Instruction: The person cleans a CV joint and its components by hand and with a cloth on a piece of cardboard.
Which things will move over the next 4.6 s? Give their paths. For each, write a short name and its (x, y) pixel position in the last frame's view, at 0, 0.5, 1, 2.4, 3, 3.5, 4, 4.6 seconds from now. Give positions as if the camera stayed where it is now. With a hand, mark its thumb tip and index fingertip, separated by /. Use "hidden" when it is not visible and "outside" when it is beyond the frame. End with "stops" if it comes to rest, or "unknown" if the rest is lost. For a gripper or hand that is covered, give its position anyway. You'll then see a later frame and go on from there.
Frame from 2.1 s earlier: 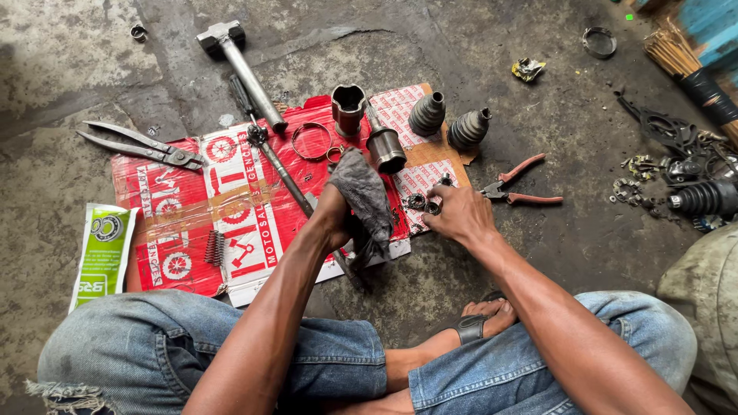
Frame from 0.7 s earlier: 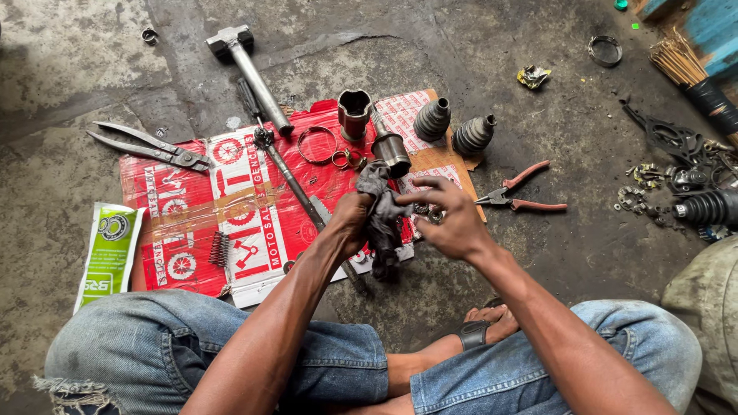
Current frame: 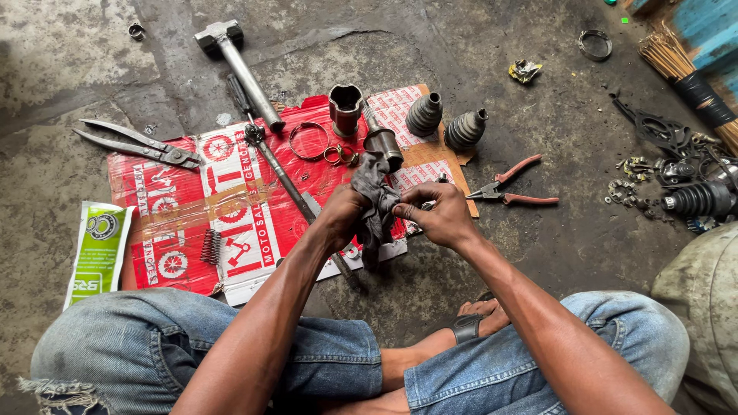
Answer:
gray cleaning cloth: (376, 202) (380, 207) (383, 207) (383, 186) (340, 168) (329, 153) (308, 146) (329, 154)
left hand: (374, 201)/(381, 197) (380, 193)/(386, 190) (372, 181)/(385, 199) (387, 200)/(386, 180) (328, 153)/(335, 147) (295, 128)/(316, 128) (271, 118)/(305, 119) (284, 132)/(335, 136)
right hand: (397, 211)/(403, 204) (402, 214)/(409, 208) (410, 216)/(414, 210) (403, 209)/(407, 206) (389, 217)/(393, 215) (275, 253)/(290, 228) (367, 240)/(368, 228) (367, 253)/(366, 244)

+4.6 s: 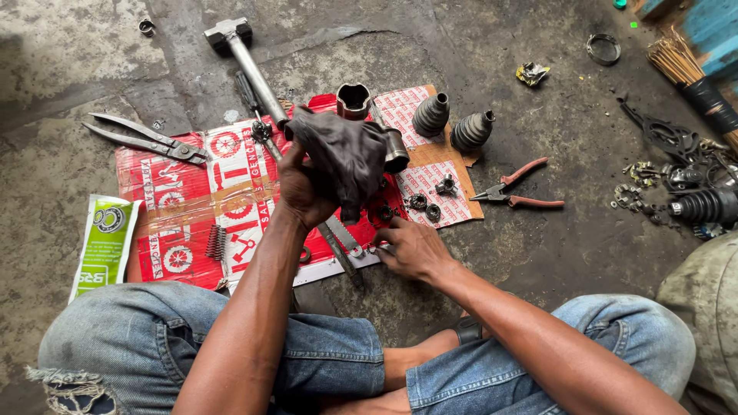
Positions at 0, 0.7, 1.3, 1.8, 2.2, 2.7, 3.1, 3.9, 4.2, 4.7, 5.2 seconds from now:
gray cleaning cloth: (344, 152) (379, 205) (395, 232) (389, 244) (386, 246) (383, 229) (386, 225) (395, 222) stops
thin metal ring: (372, 249) (423, 236) (443, 195) (426, 204) (428, 204) (428, 201) (423, 201) hidden hidden hidden hidden
left hand: (299, 129)/(350, 134) (349, 193)/(381, 180) (383, 220)/(388, 234) (378, 254)/(367, 222) (361, 228)/(367, 226) (357, 183)/(365, 176) (356, 190)/(363, 185) (391, 209)/(399, 210) (392, 204)/(400, 203) (390, 208)/(399, 209) (389, 215)/(402, 209)
right hand: (377, 252)/(376, 243) (431, 246)/(438, 238) (448, 202)/(455, 196) (436, 211)/(440, 202) (438, 208)/(443, 201) (435, 208)/(436, 202) (430, 208)/(431, 203) (398, 227)/(420, 210) (411, 226)/(420, 215) (420, 218)/(422, 210) (426, 224)/(430, 214)

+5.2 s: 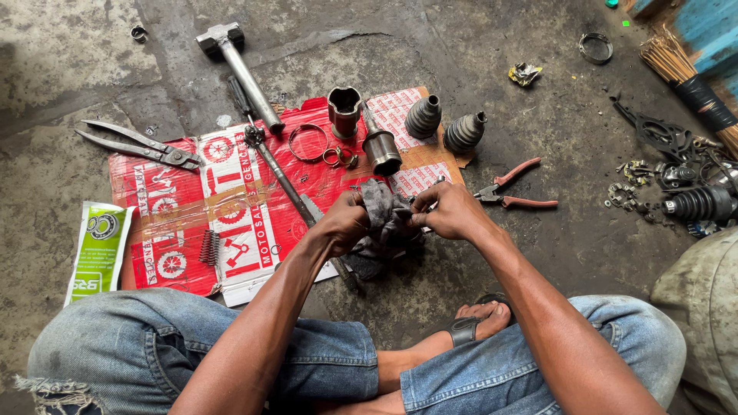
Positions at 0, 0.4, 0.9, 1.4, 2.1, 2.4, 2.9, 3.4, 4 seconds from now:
left hand: (377, 215)/(390, 209) (378, 220)/(391, 206) (371, 218)/(386, 203) (380, 203)/(388, 198) (379, 192)/(390, 204) (379, 190)/(398, 198) (382, 220)/(394, 207) (385, 209)/(396, 206) (385, 203)/(394, 203)
right hand: (414, 223)/(418, 213) (408, 224)/(415, 214) (409, 223)/(415, 213) (400, 231)/(406, 221) (403, 232)/(409, 221) (414, 199)/(413, 186) (403, 214)/(402, 200) (398, 207)/(398, 198) (394, 210)/(395, 214)

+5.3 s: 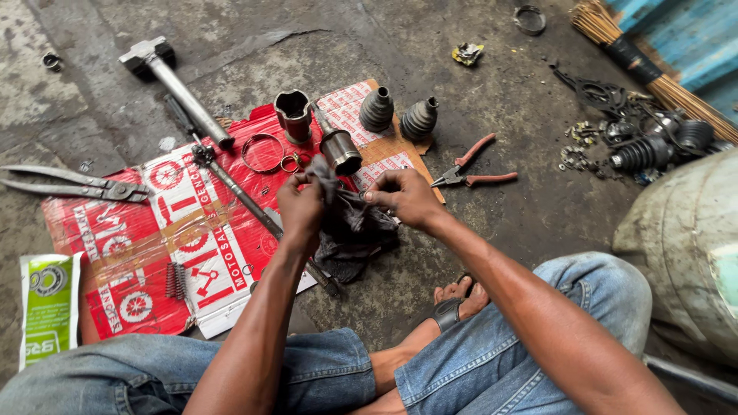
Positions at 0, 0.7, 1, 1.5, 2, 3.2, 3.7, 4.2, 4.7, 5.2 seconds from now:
gray cleaning cloth: (348, 219) (381, 184) (386, 172) (364, 176) (354, 187) (410, 236) (403, 209) (407, 216) (396, 213) (399, 218)
thin metal ring: (362, 197) hidden hidden hidden hidden (267, 241) stops
left hand: (320, 178)/(322, 180) (333, 125)/(346, 126) (362, 118)/(377, 121) (359, 137)/(366, 118) (330, 139)/(347, 146) (400, 225)/(419, 222) (386, 219)/(397, 206) (388, 222)/(399, 211) (401, 218)/(405, 216) (404, 230)/(411, 212)
right hand: (367, 200)/(372, 199) (321, 258)/(332, 252) (334, 252)/(340, 245) (423, 209)/(422, 196) (402, 212)/(405, 190) (437, 258)/(447, 204) (442, 213)/(439, 198) (433, 210)/(443, 209) (407, 239)/(417, 208) (422, 228)/(421, 211)

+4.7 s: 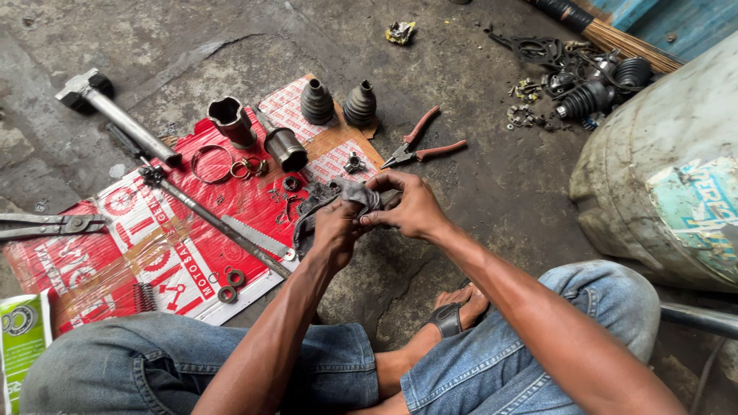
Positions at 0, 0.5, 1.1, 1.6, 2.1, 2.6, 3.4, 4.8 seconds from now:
gray cleaning cloth: (353, 201) (358, 205) (357, 207) (368, 206) (358, 206) (358, 207) (363, 198) (359, 190)
left hand: (360, 205)/(365, 203) (366, 216)/(369, 197) (365, 200)/(366, 209) (364, 206)/(361, 200) (366, 206)/(363, 200) (365, 199)/(366, 201) (344, 183)/(354, 185) (361, 221)/(349, 168)
right hand: (366, 222)/(370, 191) (381, 210)/(377, 194) (375, 219)/(376, 200) (376, 209)/(381, 198) (379, 210)/(384, 207) (381, 210)/(383, 205) (387, 219)/(384, 194) (366, 215)/(379, 237)

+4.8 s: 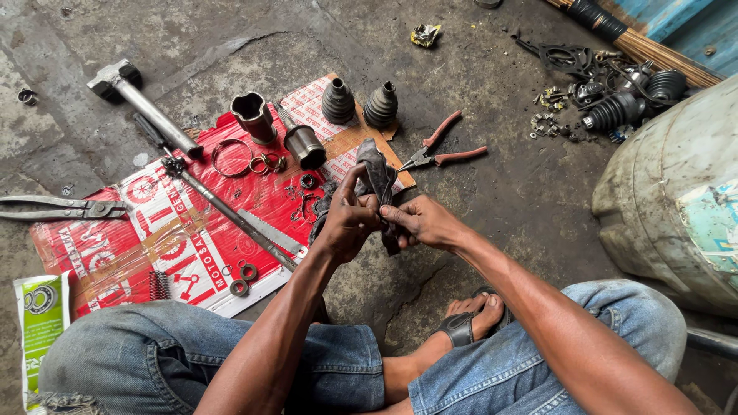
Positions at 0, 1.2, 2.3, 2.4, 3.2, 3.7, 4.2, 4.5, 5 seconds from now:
gray cleaning cloth: (376, 187) (381, 190) (377, 193) (374, 198) (375, 193) (359, 198) (372, 189) (365, 184) (362, 215)
steel roller bearing: hidden hidden (382, 219) (381, 214) (373, 216) (410, 192) (387, 211) (380, 206) (363, 208)
left hand: (376, 218)/(367, 165) (376, 190)/(385, 183) (345, 177)/(378, 178) (339, 175)/(367, 183) (356, 209)/(364, 177) (337, 195)/(351, 162) (341, 181)/(359, 173) (350, 184)/(358, 176) (356, 201)/(367, 206)
right hand: (382, 213)/(392, 236) (395, 206)/(400, 207) (390, 226)/(385, 209) (394, 224)/(386, 209) (383, 235)/(375, 208) (414, 204)/(403, 184) (390, 220)/(386, 207) (382, 226)/(381, 219) (369, 218)/(364, 202)

